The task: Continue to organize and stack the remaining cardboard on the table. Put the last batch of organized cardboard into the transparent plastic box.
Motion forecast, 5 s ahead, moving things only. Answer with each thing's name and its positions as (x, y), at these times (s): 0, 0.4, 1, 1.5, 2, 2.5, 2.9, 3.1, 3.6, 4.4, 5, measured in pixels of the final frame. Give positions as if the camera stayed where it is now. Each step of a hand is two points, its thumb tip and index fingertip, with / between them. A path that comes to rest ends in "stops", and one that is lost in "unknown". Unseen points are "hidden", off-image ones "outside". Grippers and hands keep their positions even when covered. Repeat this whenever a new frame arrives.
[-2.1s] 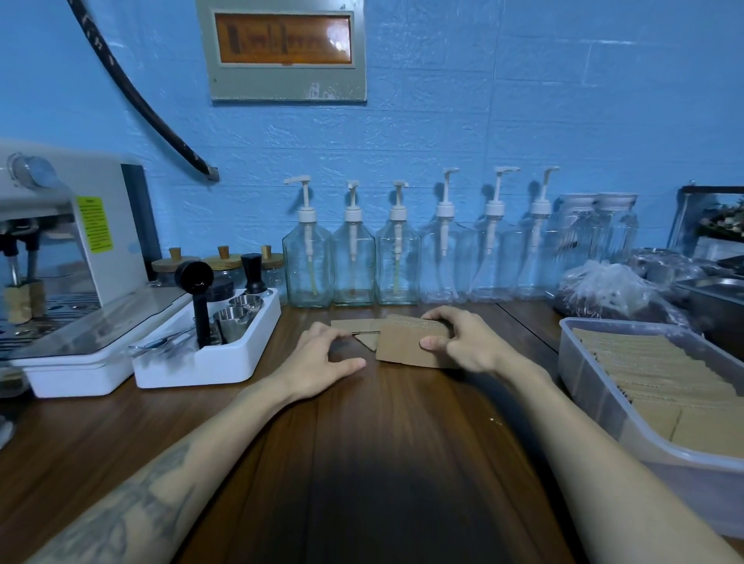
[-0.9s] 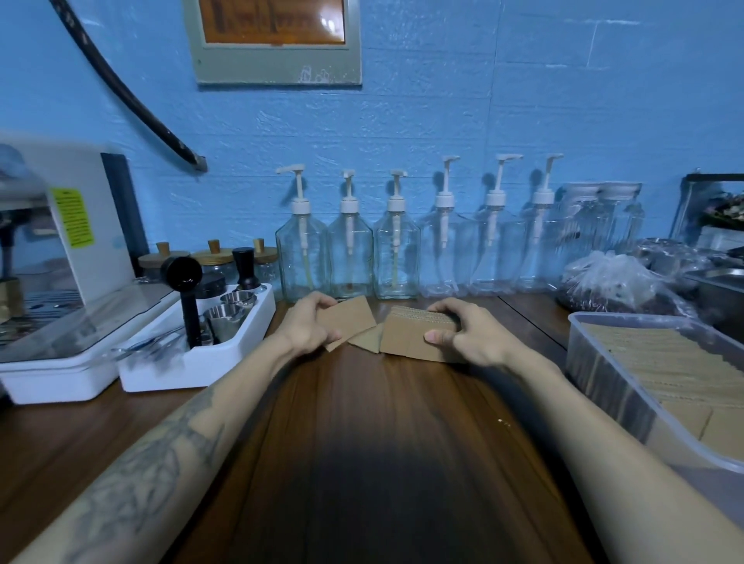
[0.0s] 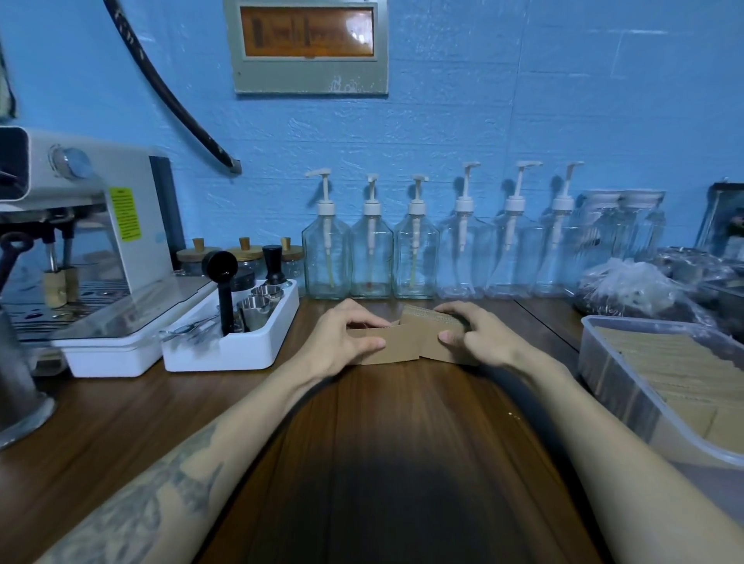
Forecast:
stack of brown cardboard sleeves: (439, 335) (422, 341) (414, 342) (456, 335) (455, 334) (445, 336) (451, 336) (450, 335) (428, 341) (423, 345) (588, 306)
brown cardboard sleeve: hidden hidden hidden (397, 331) (384, 330) (353, 318) (390, 343) (396, 344) hidden hidden hidden
left hand: (385, 343)/(389, 325) (417, 348)/(381, 289) (418, 355)/(401, 311) (412, 344)/(381, 311) (383, 349)/(368, 312) (353, 300)/(335, 283) (386, 345)/(392, 335) (395, 347)/(392, 336) (434, 354)/(388, 288) (419, 366)/(403, 319) (496, 336)/(488, 318)
right hand: (441, 333)/(434, 311) (426, 304)/(416, 314) (413, 344)/(412, 320) (455, 336)/(459, 314) (455, 337)/(458, 313) (445, 335)/(445, 309) (449, 336)/(445, 307) (452, 337)/(443, 307) (418, 336)/(422, 312) (418, 342)/(419, 319) (586, 299)/(584, 278)

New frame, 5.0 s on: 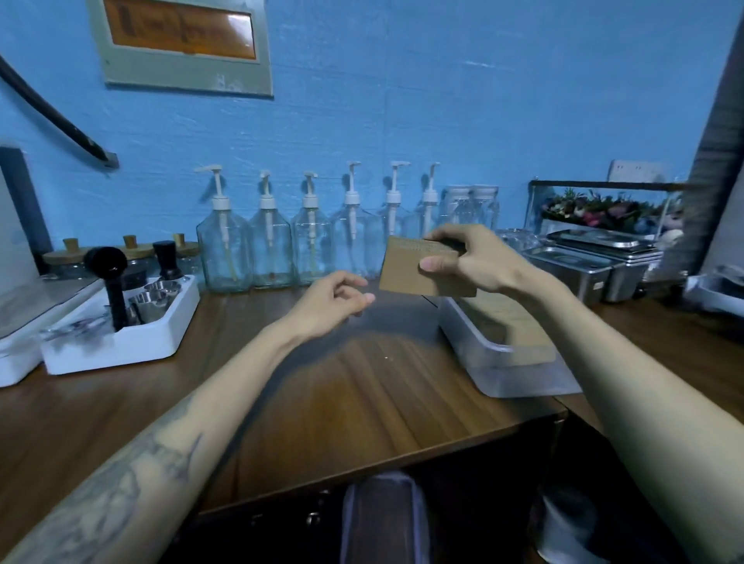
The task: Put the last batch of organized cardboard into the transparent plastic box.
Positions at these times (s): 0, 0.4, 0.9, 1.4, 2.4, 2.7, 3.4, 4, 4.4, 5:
stack of brown cardboard sleeves: (425, 267) (515, 291) (521, 305) (530, 302) (500, 324) (503, 317) (511, 313) (507, 312) (505, 318) (505, 325)
left hand: (370, 298)/(365, 286) (467, 311)/(447, 303) (449, 318)/(453, 305) (461, 309)/(468, 302) (440, 293)/(454, 297) (519, 322)/(504, 345) (533, 329)/(503, 361) (526, 400)/(497, 363) (510, 390)/(491, 364) (505, 301)/(483, 327)
right hand: (422, 262)/(423, 248) (512, 281)/(511, 264) (523, 299)/(521, 276) (535, 293)/(528, 274) (496, 321)/(492, 300) (495, 315)/(489, 293) (520, 328)/(503, 294) (516, 332)/(503, 292) (514, 338)/(499, 297) (503, 327)/(491, 297)

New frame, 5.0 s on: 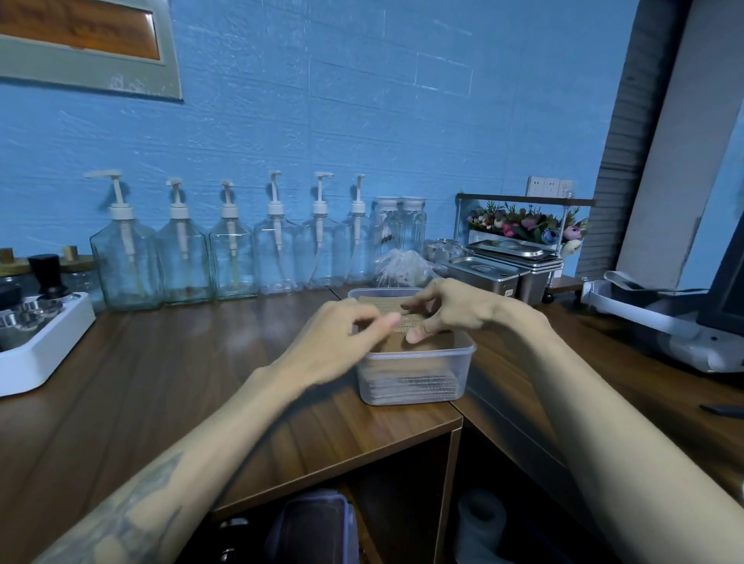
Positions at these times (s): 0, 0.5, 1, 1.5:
left hand: (396, 313)/(382, 339) (368, 320)/(377, 320) (359, 333)/(388, 319) (356, 319)/(369, 315)
right hand: (408, 338)/(401, 308) (401, 336)/(399, 323) (401, 346)/(406, 335) (406, 328)/(404, 324)

